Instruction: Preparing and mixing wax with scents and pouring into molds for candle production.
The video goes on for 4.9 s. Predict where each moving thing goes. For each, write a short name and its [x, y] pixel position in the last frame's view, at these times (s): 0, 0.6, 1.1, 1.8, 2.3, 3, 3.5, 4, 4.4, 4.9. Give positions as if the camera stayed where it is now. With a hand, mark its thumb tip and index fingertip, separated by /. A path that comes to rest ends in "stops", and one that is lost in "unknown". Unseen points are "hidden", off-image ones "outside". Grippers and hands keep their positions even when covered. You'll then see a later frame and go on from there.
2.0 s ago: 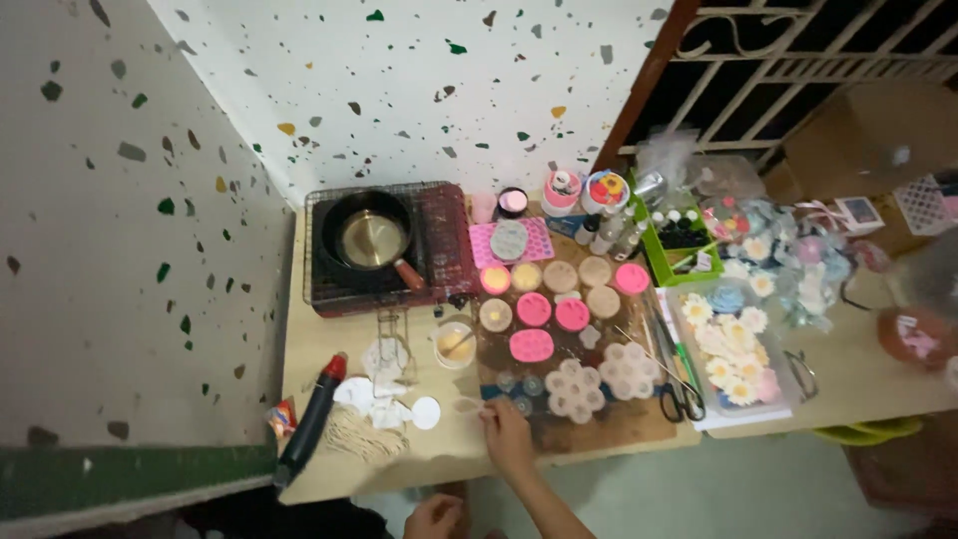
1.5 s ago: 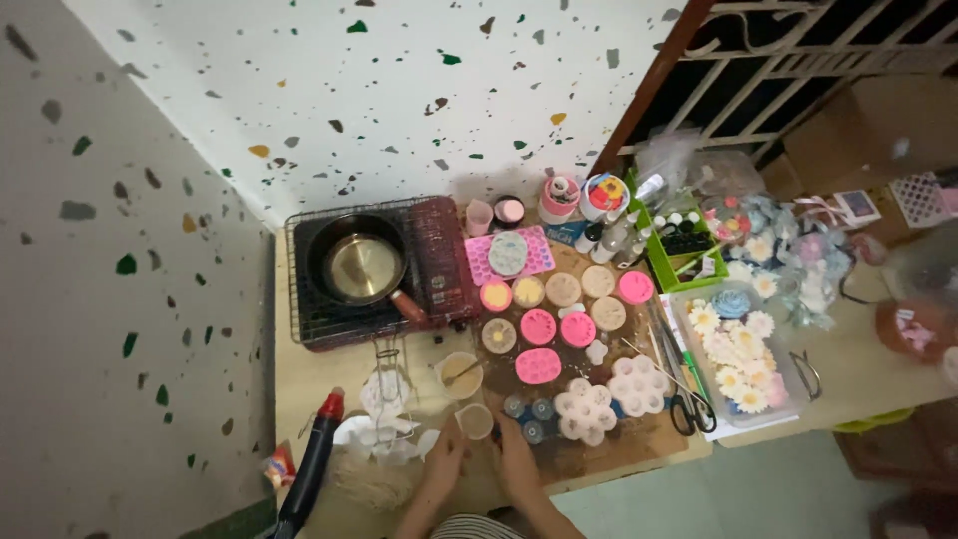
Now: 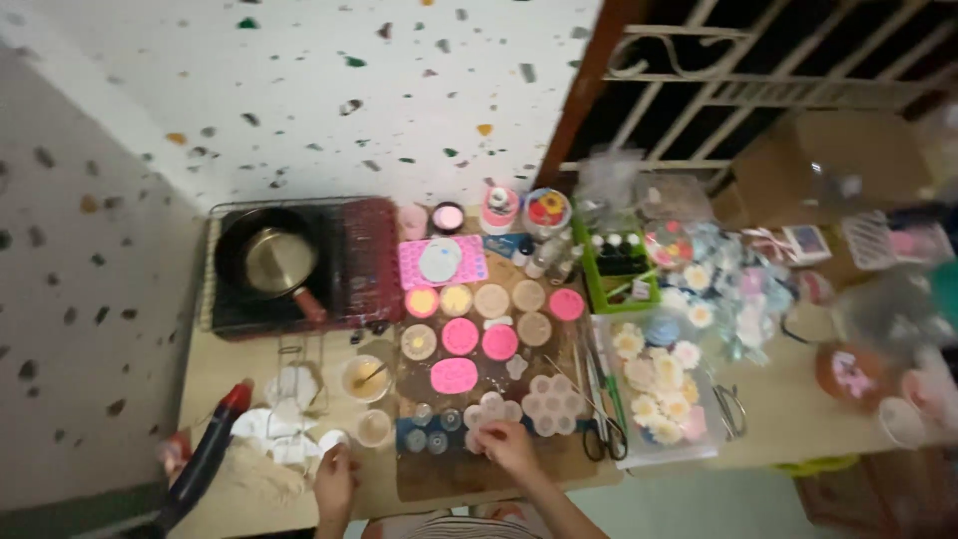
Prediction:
black saucepan with wooden handle: [269, 255] [269, 255] [269, 255] [270, 254] [327, 269] [383, 335] [382, 341] [377, 345] [382, 338] [362, 290]
left hand: [341, 446]/[346, 444] [341, 450]/[338, 438] [342, 451]/[344, 442] [328, 487]/[326, 473] [327, 476]/[330, 466] [308, 432]/[314, 419] [307, 429]/[313, 415] [307, 427]/[314, 414] [307, 425]/[314, 411] [327, 430]/[333, 420]
right hand: [472, 432]/[471, 433] [371, 374]/[371, 367] [352, 405]/[353, 393] [311, 310]/[320, 315] [375, 336]/[383, 336] [426, 404]/[437, 393] [428, 408]/[442, 396] [428, 410]/[441, 397] [428, 407]/[440, 395] [408, 356]/[412, 355]

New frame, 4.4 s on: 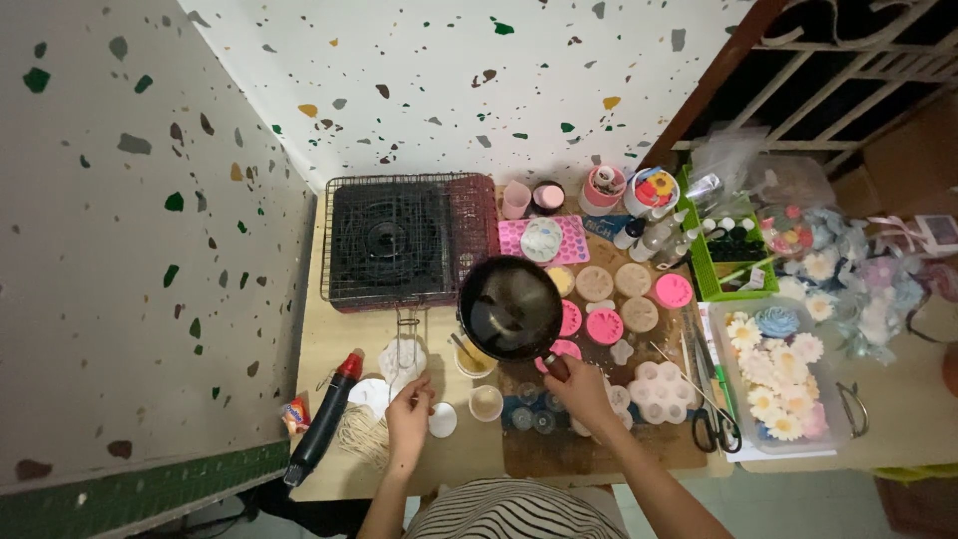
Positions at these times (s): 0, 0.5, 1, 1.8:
black saucepan with wooden handle: [509, 307] [490, 262] [422, 239] [492, 294]
left hand: [424, 389]/[427, 376] [435, 395]/[439, 386] [442, 400]/[446, 389] [434, 407]/[437, 397]
right hand: [546, 378]/[556, 368] [526, 326]/[527, 327] [468, 302]/[473, 300] [541, 355]/[547, 338]

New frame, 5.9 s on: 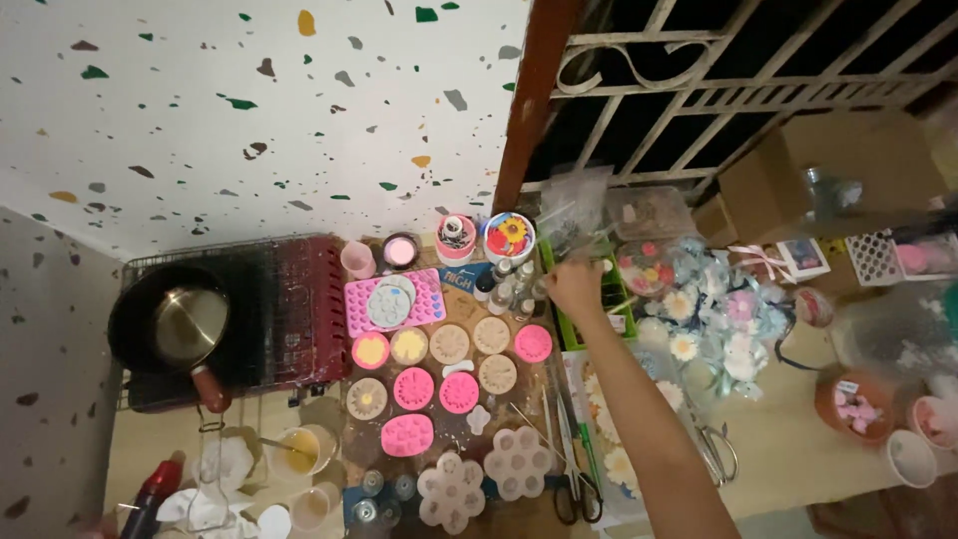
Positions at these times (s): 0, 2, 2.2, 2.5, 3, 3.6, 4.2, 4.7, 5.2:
small clear bottle: [524, 280] [524, 280] [511, 274] [519, 257] [522, 258] [508, 497] [494, 510] [427, 494] [369, 504]
small bottle cap: hidden hidden hidden [532, 242] [537, 242] [540, 487] [522, 498] [515, 434] [511, 396]
right hand: [546, 277]/[555, 280] [517, 265]/[523, 260] [525, 256]/[525, 255] [536, 239]/[537, 237] [544, 243]/[541, 240] [533, 494]/[542, 460] [540, 505]/[539, 490] [514, 385]/[512, 374] [537, 295]/[546, 281]

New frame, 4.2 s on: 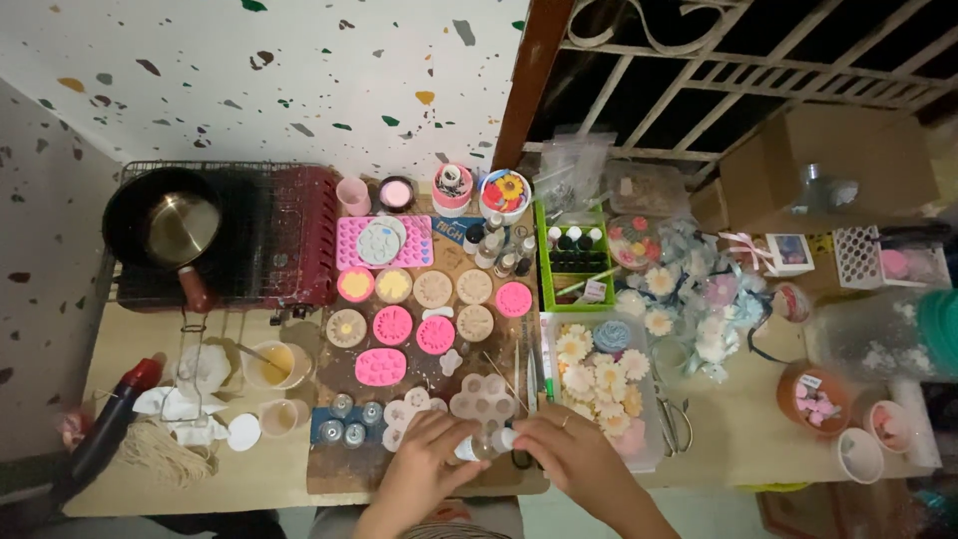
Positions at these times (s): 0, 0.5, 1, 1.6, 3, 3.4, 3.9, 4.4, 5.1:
small clear bottle: [477, 446] [414, 426] [356, 430] [223, 416] [168, 424] [178, 415] [175, 423] [179, 431] [176, 432]
small bottle cap: [506, 437] [505, 383] [505, 351] stops
clear plastic pipette: hidden hidden hidden [461, 359] [290, 415] [290, 418] [239, 445] [198, 443] [193, 442]
left hand: [486, 468]/[476, 427] [424, 441]/[410, 409] [369, 443]/[350, 416] [242, 425]/[215, 400] [177, 440]/[173, 402] [179, 434]/[175, 397] [174, 441]/[164, 405] [177, 453]/[165, 415] [176, 453]/[162, 415]
right hand: [522, 446]/[523, 433] [509, 339]/[509, 330] [545, 255]/[556, 242] [507, 365]/[499, 367] [306, 422]/[315, 414] [317, 436]/[324, 425] [279, 466]/[286, 452] [220, 447]/[229, 438] [211, 446]/[225, 435]

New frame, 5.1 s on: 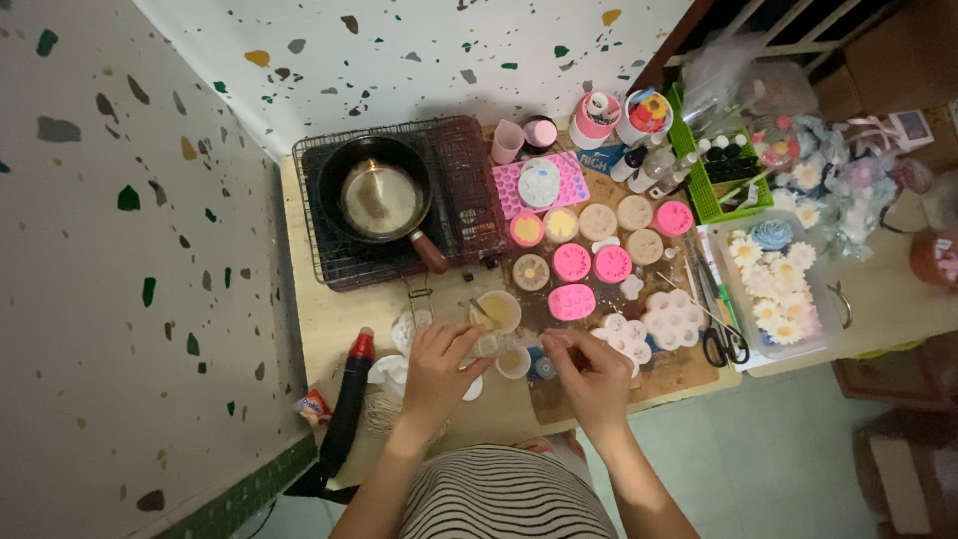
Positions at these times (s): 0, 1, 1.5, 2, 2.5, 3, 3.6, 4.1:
small clear bottle: [482, 346] [483, 344] [484, 345] [482, 344] [479, 334] [523, 309] [563, 338] [577, 346]
clear plastic pipette: [527, 343] [528, 338] [532, 335] [534, 333] [543, 327] [609, 287] [686, 290] [694, 291]
left hand: [490, 363]/[480, 329] [490, 363]/[479, 329] [491, 363]/[480, 330] [492, 361]/[480, 328] [484, 353]/[474, 322] [525, 331]/[511, 292] [576, 356]/[560, 308] [575, 363]/[561, 319]
right hand: [550, 341]/[552, 331] [551, 339]/[551, 325] [558, 334]/[550, 323] [559, 331]/[551, 324] [575, 325]/[570, 319] [679, 266]/[669, 266] [767, 252]/[755, 240] [773, 248]/[757, 242]

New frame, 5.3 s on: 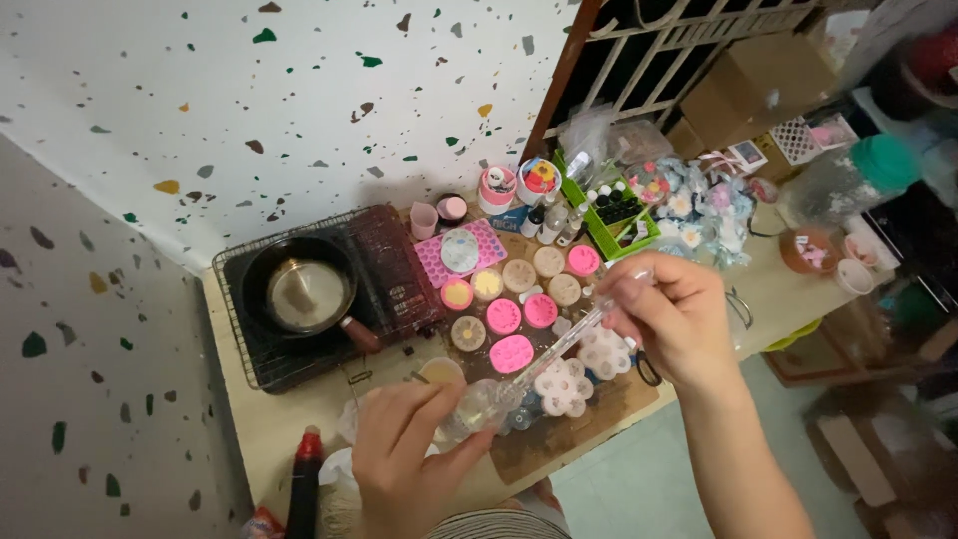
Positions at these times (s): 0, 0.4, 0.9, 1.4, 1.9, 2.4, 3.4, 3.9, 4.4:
small clear bottle: [474, 409] [414, 402] [378, 417] [378, 419] [386, 417] [390, 417] [391, 417] [396, 413] [399, 412]
clear plastic pipette: [570, 337] [535, 335] [487, 363] [486, 366] [486, 371] [488, 381] [487, 388] [487, 388] [502, 384]
left hand: [486, 427]/[454, 389] [431, 415]/[400, 384] [400, 419]/[370, 395] [402, 420]/[374, 399] [405, 420]/[378, 403] [407, 424]/[380, 404] [410, 424]/[385, 405] stops
right hand: [624, 285]/[610, 286] [593, 286]/[584, 294] [503, 352]/[501, 354] [504, 353]/[507, 356] [507, 364]/[509, 363] [514, 376]/[516, 371] [509, 384]/[514, 381] [511, 387]/[517, 386] [534, 376]/[529, 376]

